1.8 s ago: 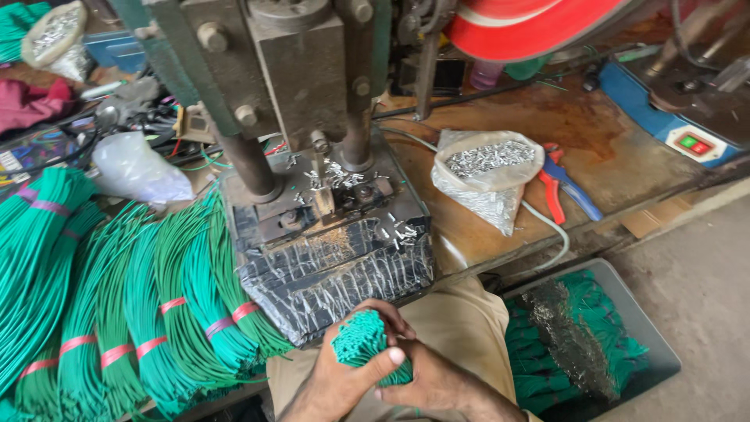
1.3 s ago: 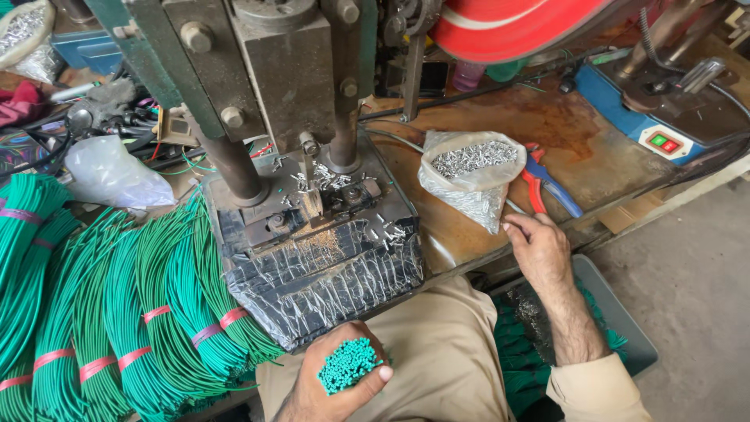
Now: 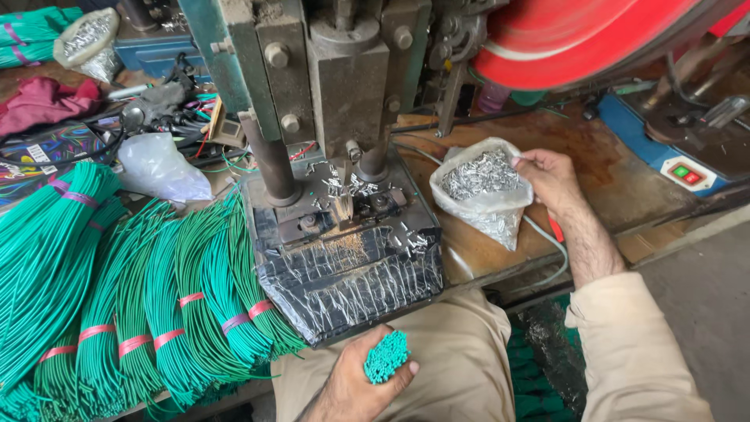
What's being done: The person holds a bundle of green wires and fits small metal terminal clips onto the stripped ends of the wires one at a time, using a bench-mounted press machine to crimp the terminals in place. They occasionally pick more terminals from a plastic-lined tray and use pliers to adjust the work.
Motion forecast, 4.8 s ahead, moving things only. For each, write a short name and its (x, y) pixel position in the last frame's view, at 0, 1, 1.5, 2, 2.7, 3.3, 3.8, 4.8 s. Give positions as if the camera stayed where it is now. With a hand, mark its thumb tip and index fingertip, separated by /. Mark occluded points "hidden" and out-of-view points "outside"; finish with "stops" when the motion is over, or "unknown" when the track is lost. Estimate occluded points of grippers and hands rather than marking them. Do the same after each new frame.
bundle of green wires: (386, 356) (369, 340) (376, 351) (394, 368) outside outside outside (385, 411)
red and blue wire stripper pliers: (555, 227) (505, 270) (374, 336) (361, 364) (366, 398) (391, 368) (385, 362) (394, 349)
left hand: (414, 371)/(395, 358) (398, 351)/(386, 322) (405, 361)/(395, 342) (418, 379)/(412, 335) (426, 406)/(423, 358) (417, 383)/(411, 346) (430, 392)/(421, 346) (433, 381)/(416, 331)
right hand: (509, 158)/(506, 157) (524, 306)/(512, 236) (431, 357)/(398, 319) (432, 371)/(395, 352) (439, 394)/(409, 384) (453, 377)/(428, 366) (441, 374)/(417, 357) (445, 364)/(419, 345)

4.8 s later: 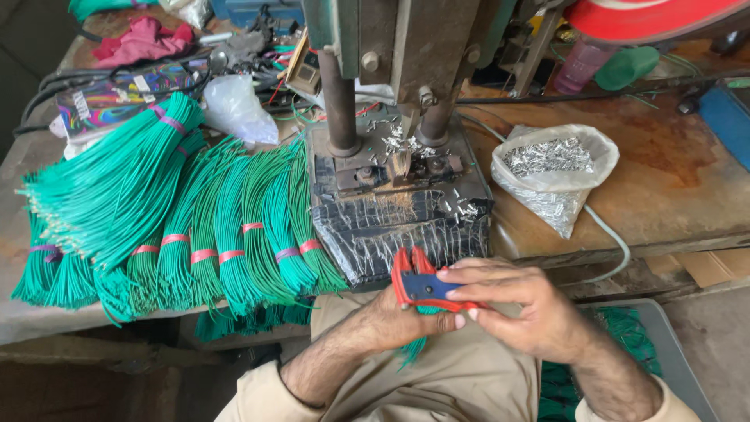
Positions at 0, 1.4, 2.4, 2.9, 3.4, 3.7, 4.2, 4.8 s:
bundle of green wires: (414, 347) (432, 322) (446, 311) (444, 321) (413, 307) (417, 319) (412, 313) (406, 318)
red and blue wire stripper pliers: (434, 288) (613, 197) stops
left hand: (464, 329)/(454, 284) (467, 347)/(455, 332) (460, 340)/(460, 296) (462, 354)/(458, 316) (440, 334)/(432, 303) (445, 345)/(448, 312) (445, 322)/(444, 301) (437, 341)/(434, 320)
right hand: (478, 316)/(456, 293) (512, 286)/(490, 262) (417, 353)/(424, 318) (450, 328)/(425, 325) (417, 341)/(420, 312) (411, 368)/(401, 330) (414, 332)/(416, 309) (605, 226)/(607, 224)

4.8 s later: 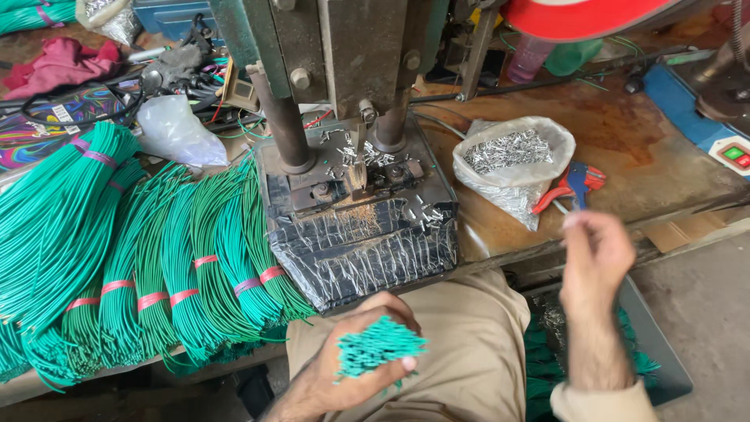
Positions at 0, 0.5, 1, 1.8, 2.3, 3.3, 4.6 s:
bundle of green wires: (377, 347) (390, 317) (390, 308) (399, 314) (409, 321) (404, 329) (422, 325)
red and blue wire stripper pliers: (574, 188) (582, 190) (511, 270) (425, 260) (407, 276) (412, 291) (416, 295)
left hand: (412, 369)/(408, 345) (416, 337)/(413, 312) (419, 320)/(412, 303) (424, 328)/(420, 298) (423, 338)/(423, 296) (429, 358)/(428, 299) (442, 343)/(421, 280)
right hand: (570, 218)/(572, 216) (571, 180)/(595, 162) (534, 310)/(526, 252) (465, 294)/(448, 253) (450, 305)/(425, 285) (450, 319)/(424, 304) (462, 326)/(435, 313)

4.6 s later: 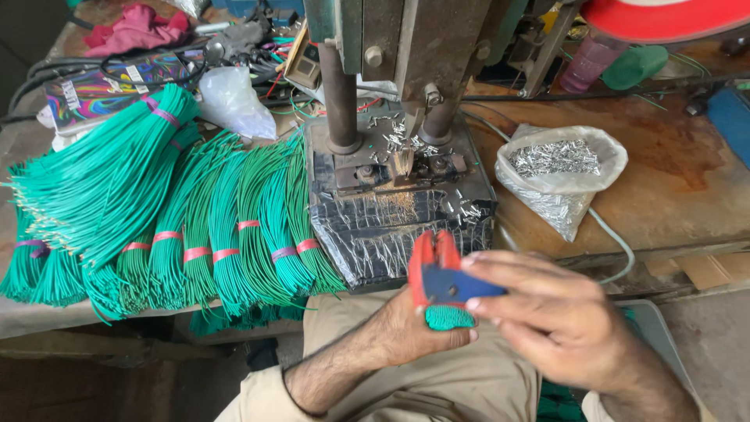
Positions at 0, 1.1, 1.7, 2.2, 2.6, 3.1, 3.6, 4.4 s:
bundle of green wires: (448, 318) (410, 362) (433, 316) (386, 332) (333, 337) (296, 313) (301, 209) (355, 176)
red and blue wire stripper pliers: (452, 282) (443, 308) (629, 198) (621, 205) stops
left hand: (466, 338)/(452, 274) (470, 339)/(467, 295) (468, 333)/(456, 317) (382, 280)/(372, 278) (308, 285)/(303, 280) (173, 279)/(195, 260) (144, 179)/(144, 177) (356, 201)/(365, 179)
right hand: (494, 320)/(470, 303) (499, 329)/(476, 322) (589, 222)/(591, 217) (404, 391)/(389, 359) (374, 403)/(358, 381) (383, 372)/(363, 336) (378, 216)/(357, 192) (382, 207)/(388, 151)

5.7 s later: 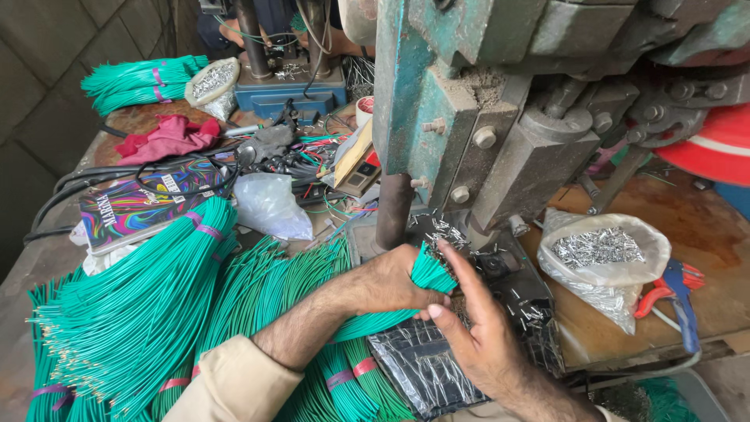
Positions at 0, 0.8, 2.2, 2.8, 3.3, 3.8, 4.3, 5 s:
left hand: (441, 306)/(442, 300) (445, 284)/(442, 273) (451, 274)/(451, 270) stops
right hand: (431, 307)/(446, 246) (548, 296)/(534, 270) (492, 268)/(488, 265) (480, 273)/(476, 269) (480, 275)/(477, 271) (527, 310)/(520, 302) (493, 270)/(486, 265) (482, 273)/(481, 270)

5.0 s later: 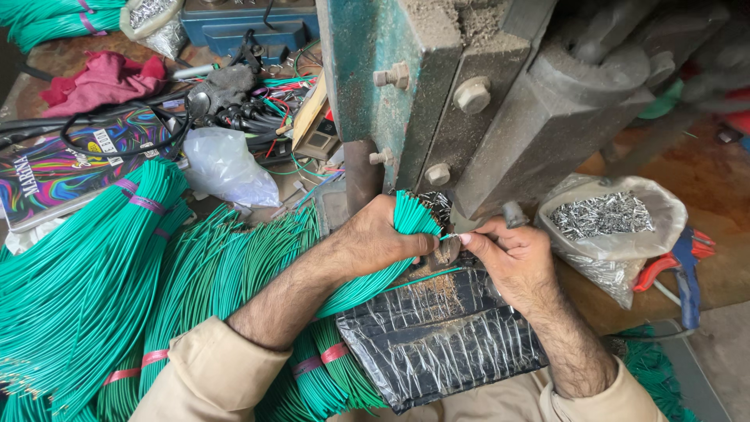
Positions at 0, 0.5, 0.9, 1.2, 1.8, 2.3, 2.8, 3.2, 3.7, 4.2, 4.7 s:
right hand: (468, 240)/(467, 236) (496, 266)/(492, 256) (504, 268)/(504, 258) (476, 241)/(472, 233) (467, 236)/(462, 232) (463, 238)/(462, 236) (534, 299)/(526, 282) (530, 278)/(527, 263) (472, 238)/(469, 231) (464, 239)/(460, 234) (470, 246)/(463, 237)

